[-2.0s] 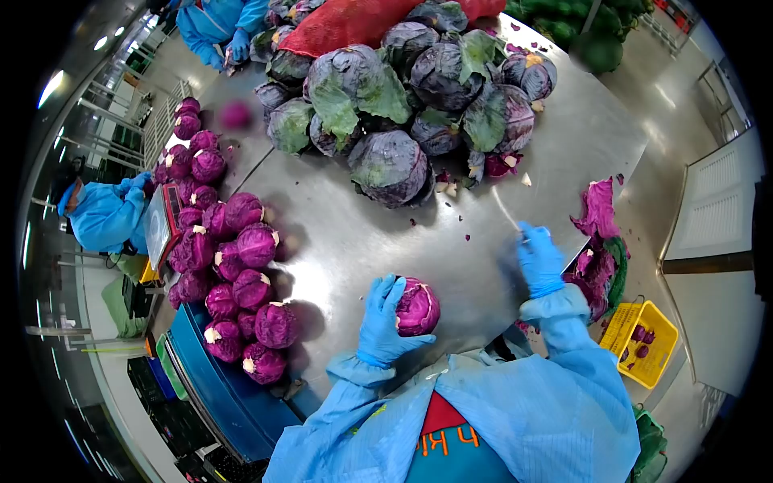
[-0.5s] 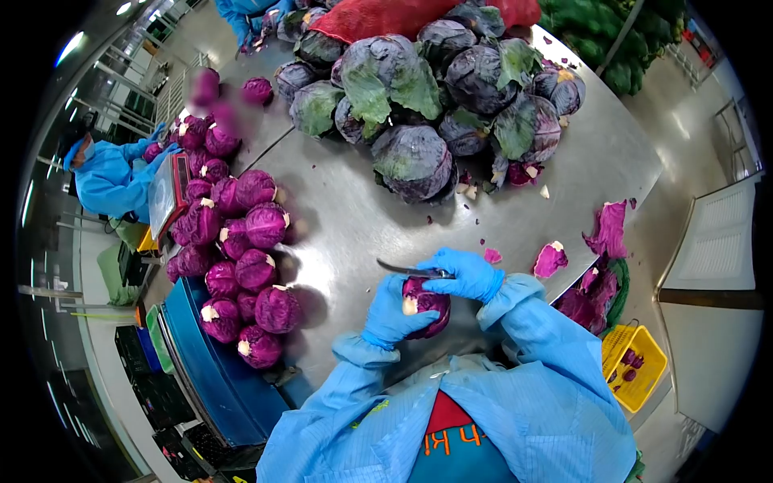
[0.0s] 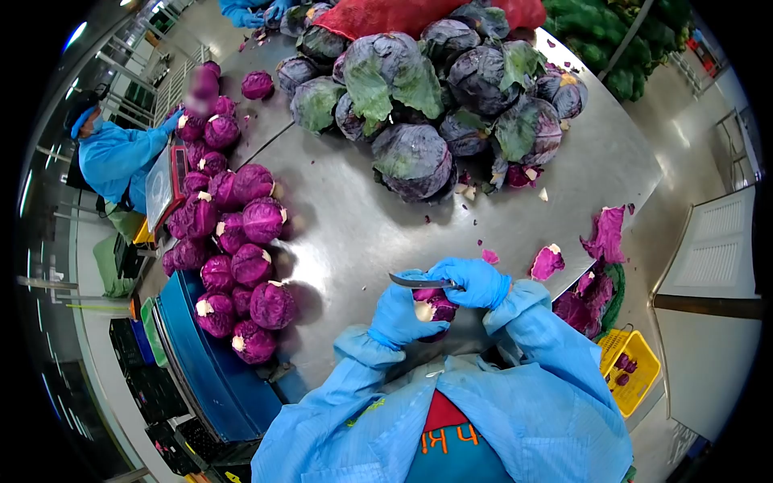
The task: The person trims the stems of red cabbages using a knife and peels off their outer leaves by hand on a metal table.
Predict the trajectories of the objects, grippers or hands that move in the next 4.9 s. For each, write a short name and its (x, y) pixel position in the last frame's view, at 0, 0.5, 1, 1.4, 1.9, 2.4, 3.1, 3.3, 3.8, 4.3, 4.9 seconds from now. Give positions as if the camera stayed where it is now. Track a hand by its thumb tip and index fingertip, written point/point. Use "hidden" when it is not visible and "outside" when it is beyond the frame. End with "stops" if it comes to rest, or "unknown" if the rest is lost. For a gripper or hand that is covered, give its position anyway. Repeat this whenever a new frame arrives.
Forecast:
peeled red cabbage: (432, 308) (431, 303) (432, 309) (437, 310) (424, 303) (425, 310) (425, 312) (432, 311) (425, 307) (399, 313) (403, 318)
curved knife: (429, 284) (491, 288) (430, 288) (453, 290) (548, 245) (433, 277) (497, 235) (437, 279) (478, 265) (433, 295) (423, 279)
left hand: (442, 323)/(425, 274) (437, 323)/(417, 278) (443, 324)/(434, 278) (443, 328)/(435, 284) (432, 321)/(414, 275) (437, 330)/(415, 281) (434, 337)/(421, 283) (440, 337)/(427, 283) (434, 338)/(417, 278) (408, 330)/(380, 288) (410, 326)/(384, 292)
right hand: (448, 295)/(434, 281) (483, 296)/(479, 287) (441, 301)/(433, 276) (451, 304)/(445, 291) (544, 268)/(544, 260) (427, 289)/(422, 280) (490, 256)/(500, 237) (426, 294)/(419, 277) (460, 275)/(464, 279) (420, 311)/(420, 284) (418, 304)/(415, 294)

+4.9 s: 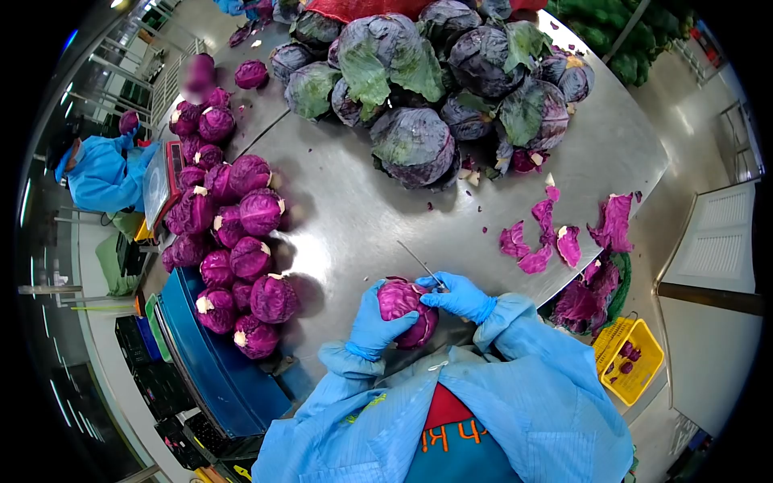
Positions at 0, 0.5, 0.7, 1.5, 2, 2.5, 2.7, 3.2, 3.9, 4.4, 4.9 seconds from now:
peeled red cabbage: (406, 310) (410, 313) (396, 319) (430, 296) (450, 287) (441, 278) (442, 276) (439, 271) (436, 271) (443, 277) (417, 292)
curved knife: (426, 269) (435, 265) (508, 242) hidden hidden (453, 287) (453, 283) (439, 263) (454, 239) (480, 241) (481, 236)
left hand: (413, 319)/(386, 283) (418, 326)/(387, 288) (394, 322)/(377, 294) (424, 292)/(410, 278) (456, 318)/(447, 261) (457, 308)/(402, 248) (456, 304)/(410, 248) (461, 295)/(407, 249) (457, 292)/(401, 248) (457, 304)/(413, 253) (421, 328)/(394, 264)
right hand: (422, 296)/(418, 285) (440, 285)/(443, 278) (504, 262)/(512, 254) (480, 281)/(480, 262) (532, 262)/(524, 277) (463, 302)/(471, 307) (461, 293)/(466, 301) (456, 281)/(463, 280) (449, 270)/(459, 252) (460, 254)/(471, 245) (468, 257)/(479, 231)

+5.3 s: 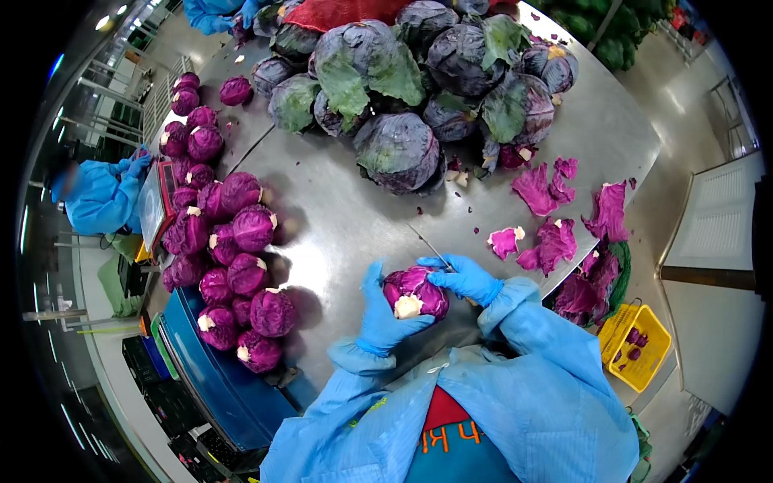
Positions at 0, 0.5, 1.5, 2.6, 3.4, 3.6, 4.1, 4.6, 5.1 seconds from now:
peeled red cabbage: (415, 296) (445, 289) (449, 278) (430, 308) (423, 293) (422, 293) (405, 309) (401, 325) (391, 321)
curved knife: (437, 254) (467, 253) (470, 245) (503, 215) (448, 254) (434, 258) (473, 229) (390, 277) (465, 252)
left hand: (431, 315)/(380, 270) (468, 306)/(435, 267) (483, 303)/(464, 249) (439, 337)/(432, 295) (434, 309)/(402, 268) (433, 309)/(401, 268) (413, 331)/(387, 284) (409, 350)/(382, 303) (393, 329)/(365, 294)
right hand: (430, 275)/(422, 262) (456, 281)/(455, 261) (474, 270)/(478, 256) (503, 234)/(511, 214) (436, 281)/(437, 270) (436, 278)/(442, 268) (471, 245)/(478, 247) (394, 310)/(406, 288) (472, 260)/(480, 260)

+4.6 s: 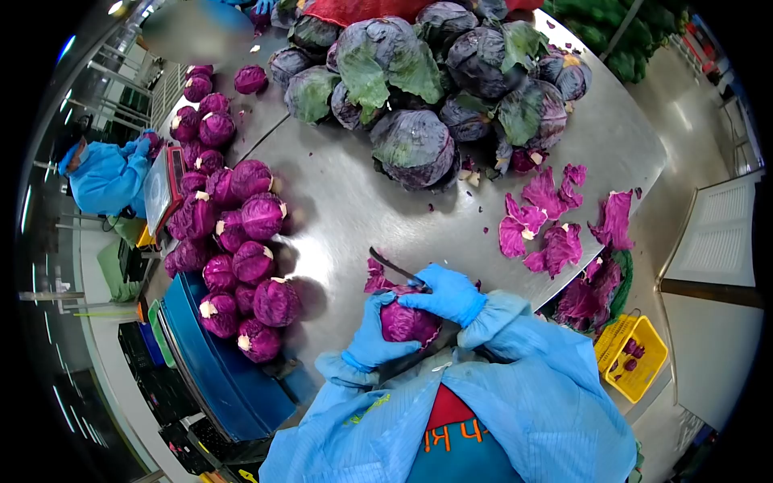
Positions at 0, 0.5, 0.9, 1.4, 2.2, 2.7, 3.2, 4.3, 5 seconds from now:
peeled red cabbage: (409, 319) (400, 316) (419, 307) (417, 299) (425, 292) (418, 279) (428, 284) (404, 283) (391, 281)
curved knife: (401, 270) (474, 250) (481, 263) (491, 280) (440, 254) (492, 244) (447, 265) (616, 180) (615, 210)
large purple cabbage leaf: (614, 220) (614, 220) (614, 220) (614, 220) (614, 220) (614, 220) (614, 220) (604, 207) hidden
bunch of torn purple cabbage leaves: (543, 220) (543, 220) (543, 220) (543, 220) (543, 220) (543, 220) (543, 220) (543, 220) (596, 249)
left hand: (416, 345)/(391, 296) (401, 323)/(373, 287) (433, 315)/(395, 276) (423, 293)/(394, 276) (437, 318)/(423, 260) (434, 307)/(401, 255) (439, 307)/(415, 254) (442, 296)/(433, 247) (589, 291)/(594, 239)
right hand: (404, 303)/(416, 283) (480, 259)/(488, 260) (457, 288)/(456, 263) (476, 278)/(476, 275) (441, 276)/(439, 261) (492, 266)/(491, 249) (442, 290)/(441, 277) (606, 199)/(615, 183) (611, 235)/(614, 215)

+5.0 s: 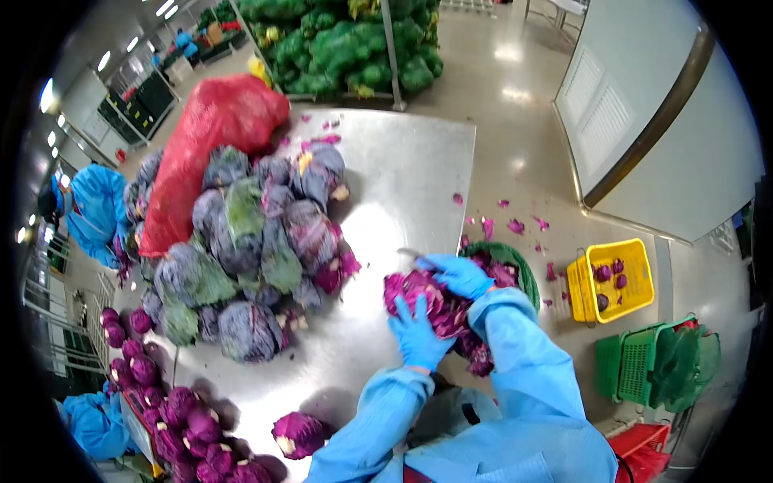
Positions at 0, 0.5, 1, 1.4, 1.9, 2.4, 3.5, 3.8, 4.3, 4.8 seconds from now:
peeled red cabbage: (301, 435) (301, 435) (301, 435) (301, 435) (301, 435) (301, 435) (273, 453) (290, 432) (328, 413) (332, 405)
curved knife: (419, 256) (522, 267) (367, 345) (363, 359) (357, 348) (338, 392) (314, 404) (351, 354) (330, 414) (340, 416)
bunch of torn purple cabbage leaves: (429, 302) (488, 299) (499, 288) (485, 284) (486, 290) (458, 328) stops
left hand: (456, 336)/(419, 296) (489, 348)/(478, 315) (398, 378)/(394, 370) (382, 384)/(379, 375) (383, 381)/(384, 379) (364, 431)/(354, 417) (251, 469)/(256, 441) (254, 452)/(271, 431) (338, 426)/(290, 409) (342, 415)/(291, 403)
right hand: (435, 278)/(421, 262) (507, 284)/(508, 271) (461, 325)/(472, 296) (446, 300)/(452, 294) (464, 312)/(463, 299) (332, 423)/(328, 421) (317, 421)/(308, 411) (340, 361)/(336, 349) (343, 426)/(357, 419) (350, 425)/(369, 417)

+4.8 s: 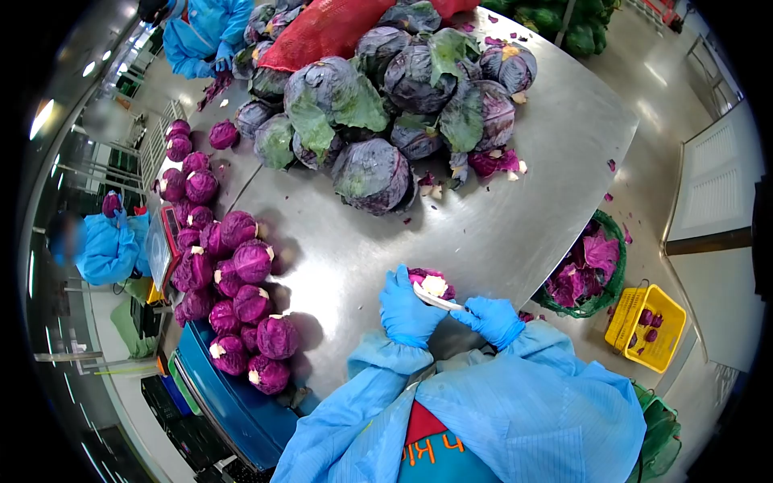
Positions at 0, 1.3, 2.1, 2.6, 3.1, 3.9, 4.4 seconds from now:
peeled red cabbage: (429, 289) (423, 298) (428, 293) (428, 292) (429, 295) (414, 306) (417, 303)
curved knife: (443, 303) (434, 299) (438, 284) (432, 285) (440, 256) (511, 201) (420, 262)
left hand: (451, 303)/(400, 268) (444, 313)/(394, 276) (449, 308)/(399, 272) (447, 310)/(398, 275) (446, 312)/(399, 277) (427, 321)/(395, 285) (427, 323)/(396, 273)
right hand: (453, 316)/(470, 316) (445, 306)/(452, 314) (444, 293)/(450, 307) (440, 292)/(454, 306) (434, 286)/(446, 265) (503, 229)/(512, 209) (413, 289)/(415, 283)

